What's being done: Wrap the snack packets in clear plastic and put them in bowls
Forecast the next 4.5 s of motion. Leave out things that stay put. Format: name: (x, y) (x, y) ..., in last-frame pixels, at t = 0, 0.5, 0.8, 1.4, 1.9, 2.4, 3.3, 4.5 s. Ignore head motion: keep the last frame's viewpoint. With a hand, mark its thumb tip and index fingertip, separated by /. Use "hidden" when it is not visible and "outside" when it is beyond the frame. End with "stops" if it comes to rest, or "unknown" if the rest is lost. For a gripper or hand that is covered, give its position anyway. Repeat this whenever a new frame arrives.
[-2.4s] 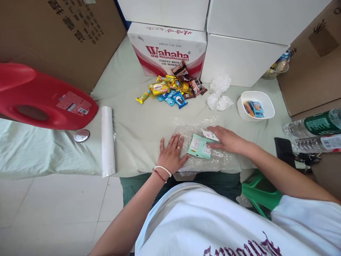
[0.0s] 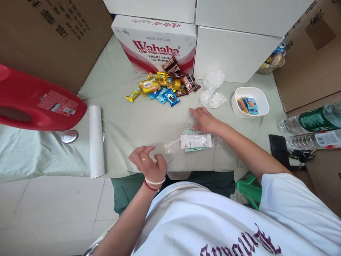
white snack packet: (196, 142) (196, 142) (196, 142) (188, 141) (203, 142) (201, 140) (207, 145) (187, 142)
clear plastic wrap sheet: (186, 139) (194, 139) (195, 139) (193, 140) (205, 143) (206, 143) (209, 144) (191, 141)
left hand: (158, 155)/(157, 148) (182, 137)/(172, 128) (183, 148)/(177, 133) (171, 130)/(169, 134) (201, 143)/(204, 141) (189, 144)/(188, 136) (196, 150)/(206, 142) (182, 149)/(185, 137)
right hand: (194, 127)/(190, 111) (186, 120)/(194, 126) (186, 121)/(193, 127) (194, 149)/(184, 146) (196, 158)/(191, 155) (197, 160)/(190, 153) (232, 147)/(229, 149) (186, 149)/(188, 136)

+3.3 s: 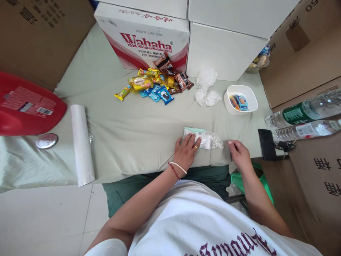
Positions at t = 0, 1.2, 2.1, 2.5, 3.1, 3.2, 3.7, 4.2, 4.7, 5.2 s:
mint green snack packet: (194, 137) (190, 137) (189, 139) (237, 108) (234, 98) (234, 97) (239, 97) stops
white snack packet: (203, 142) (184, 140) hidden hidden hidden hidden hidden hidden hidden hidden
clear plastic wrap sheet: (206, 140) (190, 138) (189, 139) (237, 108) (234, 98) (234, 97) (239, 97) stops
clear plastic wrap sheet: (213, 98) (213, 98) (213, 98) (213, 98) (213, 98) (213, 98) (207, 110) (183, 145) (181, 144) (191, 145)
left hand: (192, 148)/(201, 139) (178, 147)/(181, 136) (193, 143)/(186, 136) (189, 145)/(184, 138) (172, 154)/(175, 149) (172, 155)/(176, 150) (170, 153)/(171, 151) (173, 138)/(171, 139) (167, 143)/(164, 142) (177, 153)/(175, 152)
right hand: (226, 143)/(224, 144) (183, 147)/(183, 134) (196, 136)/(190, 136) (238, 107)/(238, 102) (239, 95)/(244, 91) (241, 94)/(245, 89) (214, 112)/(208, 111) (204, 145)/(199, 144) (189, 136)/(189, 139) (205, 132)/(205, 135)

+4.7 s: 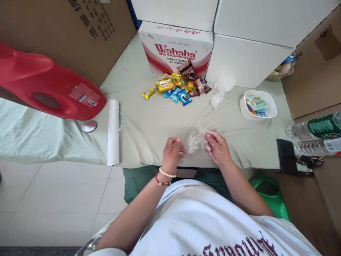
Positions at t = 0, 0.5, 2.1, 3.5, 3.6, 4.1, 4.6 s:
clear plastic wrap sheet: (197, 141) (206, 143) (184, 138) (192, 139) stops
blue snack packet: (184, 98) (184, 98) (184, 98) (190, 109) (184, 126) (188, 132) (188, 132)
brown and orange snack packet: (201, 85) (201, 85) (201, 85) (201, 85) (201, 85) (200, 84) (193, 125)
left hand: (184, 138)/(180, 138) (192, 149)/(189, 149) unknown
right hand: (206, 134)/(204, 137) (221, 133)/(220, 136) (208, 129)/(208, 134) (190, 115)/(187, 111) (190, 131)/(182, 126) (198, 88)/(204, 83) (196, 122)/(195, 115)

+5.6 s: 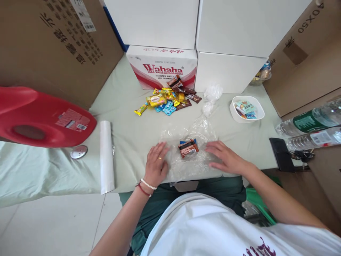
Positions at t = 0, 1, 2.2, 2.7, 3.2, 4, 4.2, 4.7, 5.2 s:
clear plastic wrap sheet: (189, 150) (189, 151) (177, 145) (196, 146) (196, 148) (186, 137) (206, 129) (252, 110) (253, 115)
blue snack packet: (185, 143) (185, 143) hidden (190, 144) (194, 146) (203, 131) (205, 129) (252, 110) (253, 115)
brown and orange snack packet: (189, 149) (189, 149) (179, 146) (187, 144) (187, 144) (186, 138) (208, 130) hidden hidden
left hand: (167, 161)/(172, 147) (171, 166)/(177, 157) (168, 140)/(167, 142) (186, 148)/(192, 143) (189, 152)/(192, 142) (164, 157)/(166, 154) stops
right hand: (209, 165)/(203, 151) (210, 141)/(207, 143) (186, 150)/(179, 149) (192, 159)/(186, 157) (202, 143)/(203, 145) (188, 142)/(185, 138) (212, 130)/(210, 125) (256, 112)/(259, 109) unknown

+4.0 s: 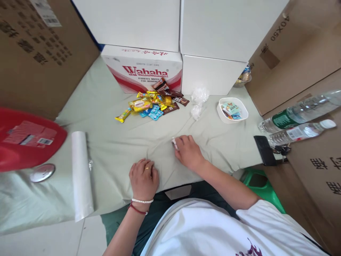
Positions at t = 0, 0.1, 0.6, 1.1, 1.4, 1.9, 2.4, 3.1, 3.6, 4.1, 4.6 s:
clear plastic wrap sheet: (175, 144) (195, 134) (237, 112) (239, 116) stops
blue snack packet: (192, 137) (194, 134) (237, 112) (239, 116) stops
brown and orange snack packet: (175, 144) (198, 135) hidden hidden hidden hidden hidden hidden hidden hidden hidden
clear plastic wrap sheet: (196, 112) (196, 112) (196, 112) (196, 112) (196, 112) (182, 139) (177, 162) (174, 163) (182, 161) (182, 156) (177, 156)
small crumpled plastic wrap piece: hidden hidden hidden hidden (197, 102) (174, 128) (183, 120) (186, 95) stops
left hand: (153, 167)/(155, 163) (154, 166)/(156, 163) (154, 165)/(156, 163) (154, 166)/(156, 162) (154, 167)/(156, 163) (163, 156)/(165, 154) (172, 158)/(168, 161) (161, 160)/(164, 170) (177, 165)/(172, 163) (163, 161)/(161, 164) (164, 164)/(160, 164)
right hand: (178, 148)/(175, 144) (202, 134)/(199, 129) (241, 113)/(244, 110) unknown

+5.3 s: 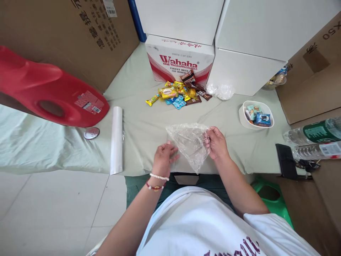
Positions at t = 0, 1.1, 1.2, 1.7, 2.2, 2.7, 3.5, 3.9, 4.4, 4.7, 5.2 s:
dark brown chocolate packets: (193, 100) (193, 100) (193, 100) (193, 100) (191, 101) (201, 91) (188, 139) (210, 132) (224, 116) (203, 129) (194, 136)
left hand: (173, 140)/(171, 145) (167, 148)/(162, 145) (162, 145)/(158, 142) (181, 139)/(180, 127) (181, 139)/(179, 127) (181, 139)/(179, 128) (180, 139)/(178, 127) (175, 143)/(171, 131) (175, 146)/(184, 138) stops
right hand: (206, 127)/(209, 132) (214, 135)/(214, 136) (214, 134)/(213, 136) (218, 126)/(215, 127) (194, 106)/(195, 99) (201, 95)/(206, 91) (194, 143)/(190, 135) (213, 138)/(211, 131) (221, 121)/(220, 118) (206, 135)/(203, 124) (199, 141)/(195, 132)

